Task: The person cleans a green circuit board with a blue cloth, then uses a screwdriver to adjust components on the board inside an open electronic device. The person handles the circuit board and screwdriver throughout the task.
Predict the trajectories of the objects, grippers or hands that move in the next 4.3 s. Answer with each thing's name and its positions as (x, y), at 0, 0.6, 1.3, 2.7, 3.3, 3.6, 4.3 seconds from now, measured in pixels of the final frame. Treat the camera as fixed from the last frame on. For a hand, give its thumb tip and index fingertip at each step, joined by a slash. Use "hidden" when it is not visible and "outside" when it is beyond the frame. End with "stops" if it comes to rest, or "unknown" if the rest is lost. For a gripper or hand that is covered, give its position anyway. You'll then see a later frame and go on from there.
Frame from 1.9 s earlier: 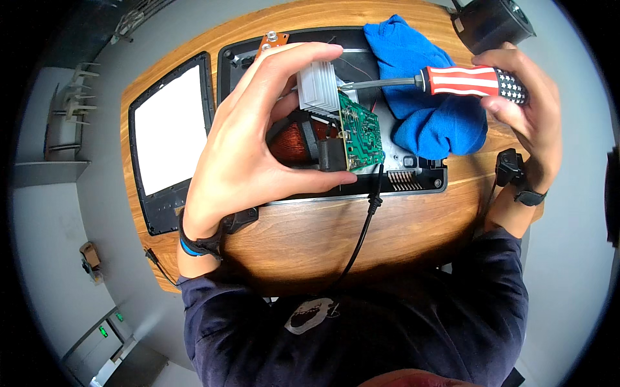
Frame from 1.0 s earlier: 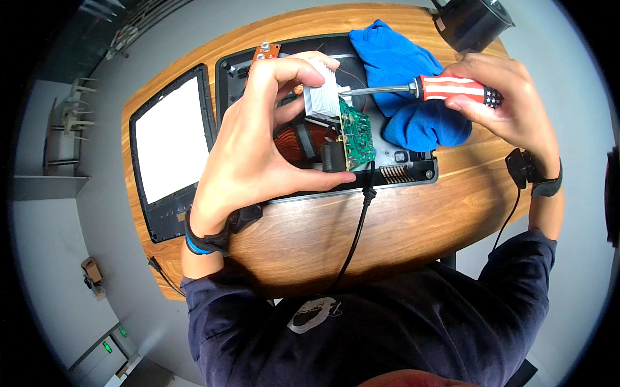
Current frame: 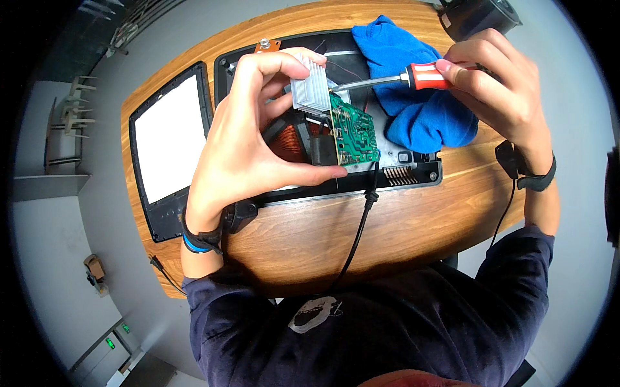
stars-and-stripes screwdriver: (418, 76) (421, 81) (419, 74) (401, 63) (398, 60) (389, 66) (390, 59)
green circuit board with heat sink: (341, 122) (338, 119) (329, 120) (326, 125) (324, 127) stops
left hand: (328, 175)/(304, 70) (343, 184)/(321, 38) (310, 108)/(299, 37) (295, 106)/(300, 51) (291, 108)/(302, 61) (295, 110)/(303, 68) (300, 111)/(305, 77)
right hand: (445, 81)/(443, 62) (438, 91)/(433, 75) (461, 98)/(456, 47) (464, 78)/(443, 37) (462, 68)/(447, 14) (446, 83)/(424, 52) (460, 68)/(444, 27)

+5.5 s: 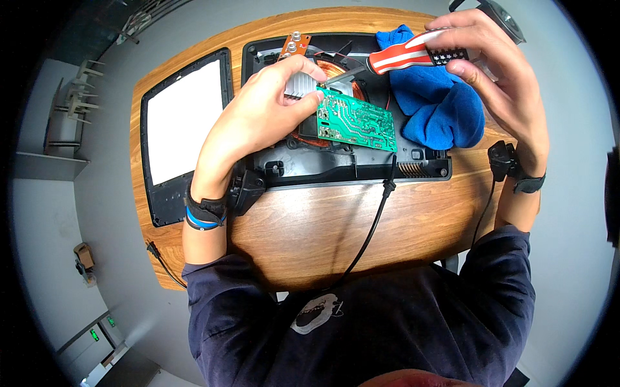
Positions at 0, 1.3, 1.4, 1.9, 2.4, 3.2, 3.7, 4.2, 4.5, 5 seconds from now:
stars-and-stripes screwdriver: (394, 59) (395, 58) (394, 59) (391, 61) (394, 63) (393, 65) (399, 65) (417, 76) (414, 83) (409, 84)
left hand: (318, 96)/(323, 80) (316, 99)/(322, 81) (316, 100)/(322, 83) (313, 99)/(321, 82) (313, 99)/(319, 83) (314, 99)/(320, 85) (311, 98)/(313, 82) (300, 91)/(305, 83) (291, 88)/(305, 78) (291, 85)/(309, 75)
right hand: (446, 77)/(434, 45) (448, 64)/(425, 40) (447, 70)/(424, 47) (426, 61)/(407, 34) (439, 76)/(412, 56) (436, 77)/(411, 53) (443, 75)/(424, 47) (441, 80)/(437, 62) (440, 93)/(437, 72) (436, 91)/(431, 72)

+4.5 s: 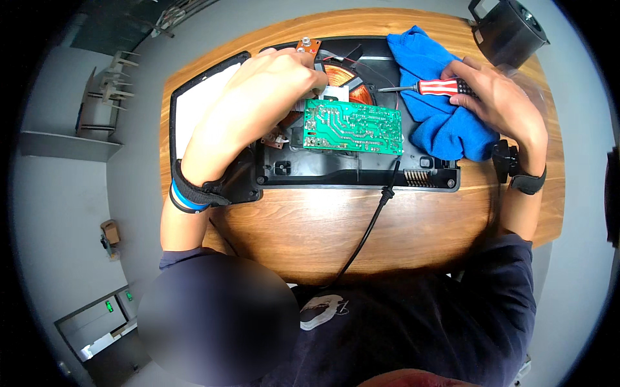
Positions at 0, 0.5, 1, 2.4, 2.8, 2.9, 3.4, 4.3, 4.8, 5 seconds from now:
stars-and-stripes screwdriver: (427, 87) (424, 88) hidden (424, 87) (423, 87) (423, 87) (423, 87) (423, 87) (443, 84) (443, 84)
small metal screw: hidden hidden hidden hidden hidden hidden hidden (340, 97) (421, 129) (420, 129)
left hand: (299, 92)/(312, 82) (298, 90)/(317, 80) (293, 89)/(314, 79) (296, 94)/(313, 83) (291, 91)/(311, 79) (288, 93)/(309, 81) (298, 90)/(317, 79) (314, 102)/(318, 89) (382, 137)/(383, 120) (380, 134)/(382, 118)

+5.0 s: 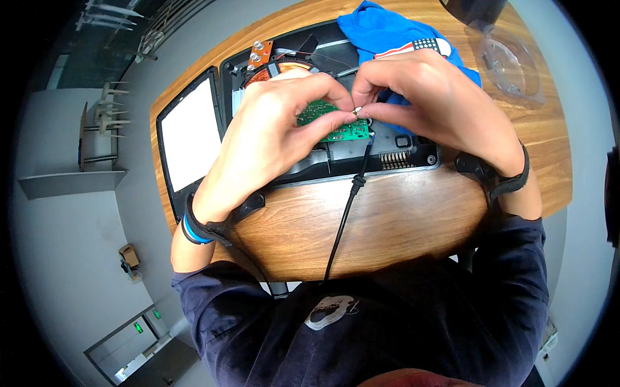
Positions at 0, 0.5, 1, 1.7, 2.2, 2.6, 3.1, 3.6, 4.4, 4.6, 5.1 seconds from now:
stars-and-stripes screwdriver: (394, 53) (394, 53) (394, 53) (394, 53) (394, 53) (394, 53) (394, 53) (394, 53) (373, 38) (359, 37) (351, 38)
green circuit board with heat sink: (321, 113) (321, 113) (321, 113) (321, 113) (321, 113) (321, 113) (321, 113) (321, 113) (293, 116) (291, 114) (287, 116)
left hand: (339, 122)/(337, 106) (338, 121)/(335, 108) (326, 118)/(330, 104) (281, 155)/(294, 123) (267, 150)/(282, 112) (268, 149)/(283, 113) (270, 149)/(283, 112) (268, 156)/(285, 112) (258, 155)/(277, 101) (263, 152)/(260, 82) (265, 158)/(254, 75)
right hand: (364, 112)/(365, 98) (364, 113)/(363, 98) (364, 112)/(372, 100) (502, 54)/(502, 52) (510, 70)/(506, 69) (513, 75)/(510, 71) (510, 57)/(509, 54) (469, 67)/(463, 45) (421, 38)/(415, 19) (415, 44)/(407, 20) (422, 50)/(408, 20)

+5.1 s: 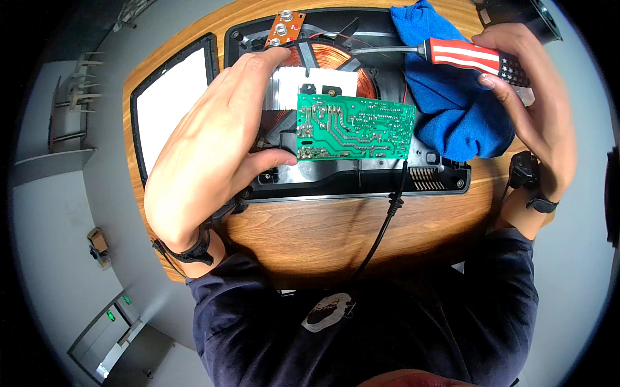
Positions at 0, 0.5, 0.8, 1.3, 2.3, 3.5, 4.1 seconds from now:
stars-and-stripes screwdriver: (446, 52) (436, 78) (436, 79) (431, 82) (442, 75) stops
left hand: (285, 162)/(293, 53) (281, 160)/(295, 66) (279, 159)/(299, 63) (277, 163)/(304, 63) (285, 169)/(308, 53) (287, 165)/(306, 51) (286, 164)/(303, 52)
right hand: (486, 81)/(484, 46) (476, 106)/(472, 67) (477, 108)/(471, 67) (473, 112)/(470, 64) (504, 91)/(494, 27) (483, 99)/(483, 61) (477, 89)/(477, 32)

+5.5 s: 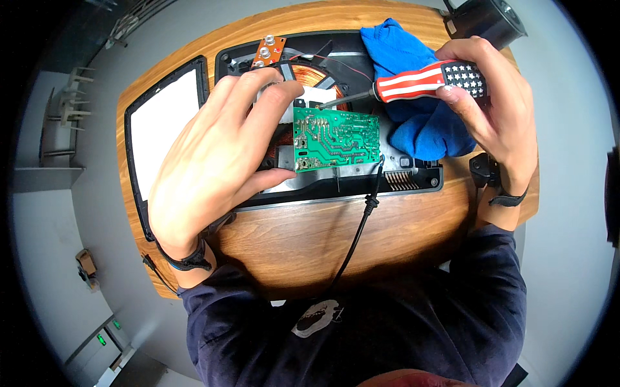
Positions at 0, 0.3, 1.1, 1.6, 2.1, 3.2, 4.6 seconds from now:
stars-and-stripes screwdriver: (407, 85) (408, 90) (404, 92) (401, 81) (398, 83) (394, 77) (393, 79)
right hand: (438, 90)/(445, 56) (442, 98)/(446, 64) (440, 113)/(440, 102) (443, 93)/(438, 56) (448, 98)/(428, 50) (434, 87)/(434, 34) (448, 89)/(432, 61)

